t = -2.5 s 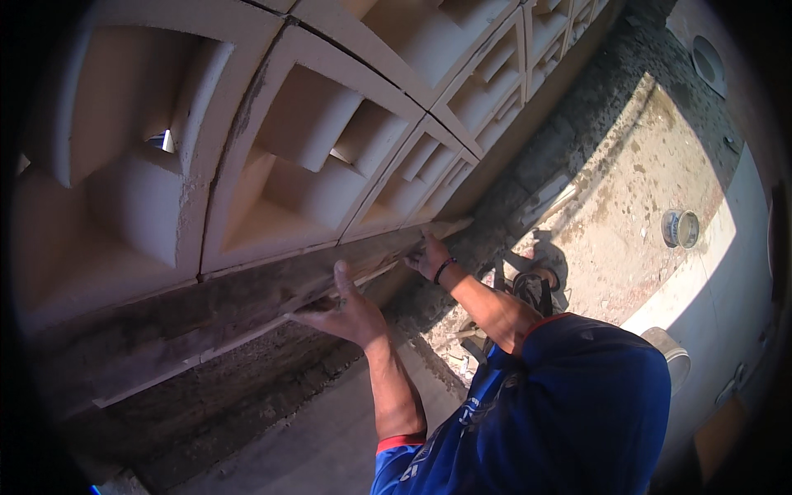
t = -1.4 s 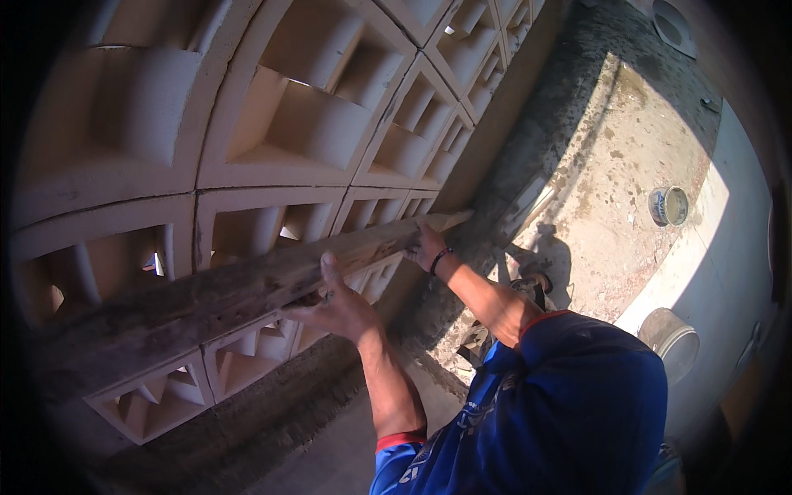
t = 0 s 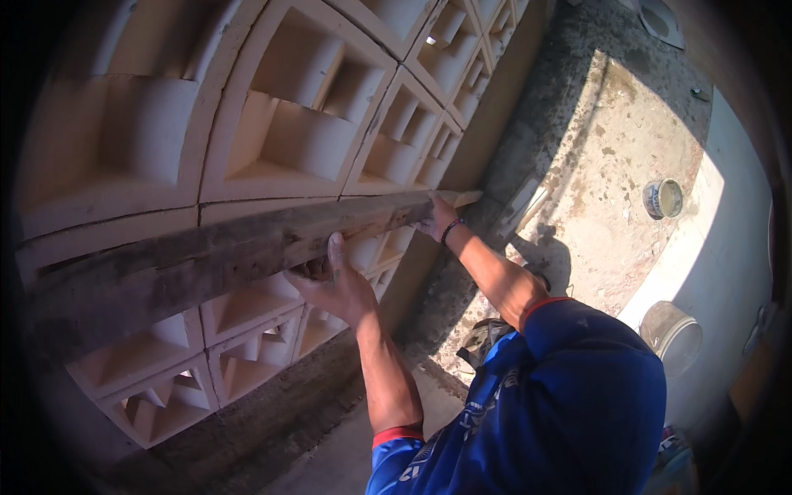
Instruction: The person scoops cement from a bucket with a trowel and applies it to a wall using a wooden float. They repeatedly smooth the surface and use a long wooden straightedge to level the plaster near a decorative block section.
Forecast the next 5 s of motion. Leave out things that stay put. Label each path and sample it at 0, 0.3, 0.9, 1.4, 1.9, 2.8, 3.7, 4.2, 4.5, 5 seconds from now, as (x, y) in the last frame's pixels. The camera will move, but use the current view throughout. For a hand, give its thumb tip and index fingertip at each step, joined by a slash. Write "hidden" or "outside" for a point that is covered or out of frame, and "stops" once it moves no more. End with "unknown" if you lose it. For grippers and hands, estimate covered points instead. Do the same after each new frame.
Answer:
long wooden straightedge: (291, 238) (287, 231) (318, 407) outside (321, 474) (382, 344) (359, 307) (364, 293) (364, 299) (359, 311)
left hand: (339, 237)/(291, 240) (340, 231)/(294, 237) (322, 406)/(283, 417) outside (318, 464)/(276, 481) (412, 310)/(430, 289) (381, 311)/(387, 302) (384, 301)/(391, 294) (384, 303)/(392, 296) (374, 321)/(384, 313)
right hand: (429, 190)/(419, 198) (428, 188)/(417, 197) (441, 298)/(442, 304) (555, 246)/(549, 240) (340, 439)/(295, 395) unknown

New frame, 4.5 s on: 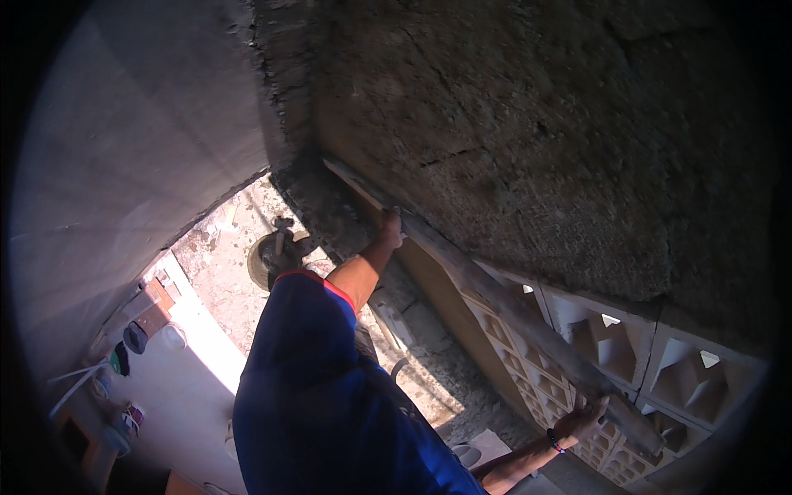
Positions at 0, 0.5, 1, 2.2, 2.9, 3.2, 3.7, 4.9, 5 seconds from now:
long wooden straightedge: (470, 275) (465, 267) (464, 267) (468, 270) (468, 297) (475, 304) (462, 290) (446, 277) (446, 278)
left hand: (396, 204)/(392, 205) (390, 193)/(383, 194) (389, 196)/(389, 195) (398, 202)/(393, 196) (402, 225)/(393, 215) (405, 234)/(401, 227) (395, 222)/(391, 217) (383, 215)/(377, 205) (384, 215)/(377, 204)
right hand: (608, 398)/(607, 396) (601, 400)/(600, 391) (602, 396)/(598, 388) (607, 409)/(605, 396) (591, 430)/(592, 418) (581, 420)/(582, 410) (565, 394)/(564, 389) (545, 378)/(543, 371) (544, 379)/(542, 371)

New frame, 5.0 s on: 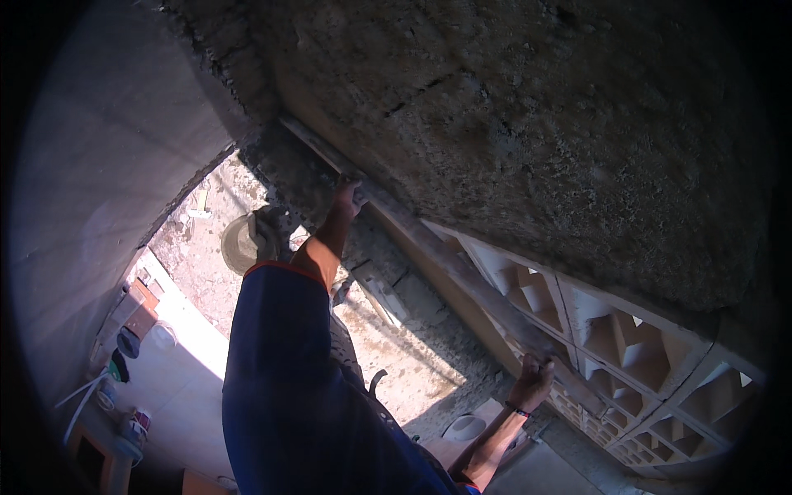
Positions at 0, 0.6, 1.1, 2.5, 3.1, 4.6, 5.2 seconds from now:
long wooden straightedge: (433, 251) (434, 249) (426, 291) (79, 256) (75, 270) (114, 248) (114, 248)
metal trowel with wooden handle: (253, 232) (253, 232) (253, 232) (253, 232) (253, 232) (253, 232) (242, 217)
left hand: (360, 182)/(352, 171) (363, 181)/(354, 171) (324, 218)/(317, 206) (62, 289)/(44, 287) (65, 286)/(52, 292) (273, 300)/(262, 277) (250, 205)/(237, 193)
right hand: (551, 367)/(549, 356) (554, 364)/(550, 350) (575, 449)/(581, 433) (343, 249)/(327, 244) (404, 347)/(398, 337) (403, 411)/(404, 403) (387, 326)/(389, 321)

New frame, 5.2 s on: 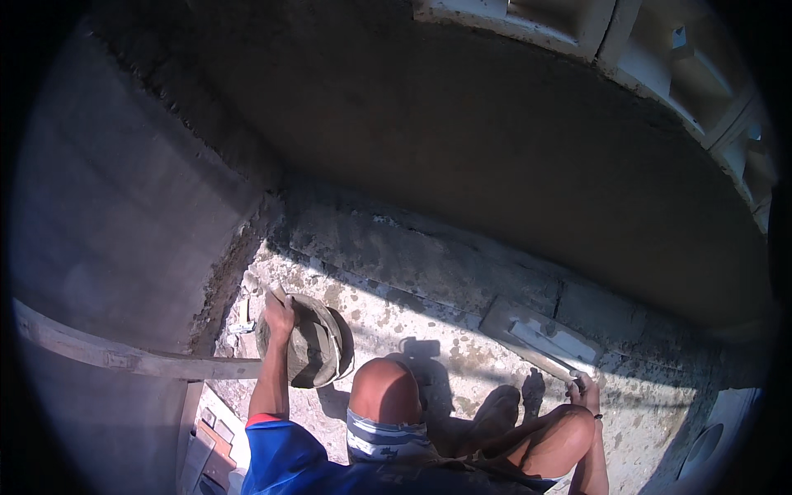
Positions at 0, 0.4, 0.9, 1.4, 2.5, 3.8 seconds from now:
metal trowel with wooden handle: (292, 322) (261, 348) (343, 297) (489, 271) (704, 148) (681, 102)
left hand: (289, 297)/(269, 288) (236, 312)/(218, 301) (413, 348)/(437, 327) (498, 389)/(531, 380) (480, 379)/(497, 369) (497, 374)/(509, 365)
right hand: (573, 386)/(572, 376) (573, 344)/(572, 339) (496, 305)/(478, 316) (501, 325)/(507, 319) (719, 223)/(728, 201) (726, 183)/(728, 153)

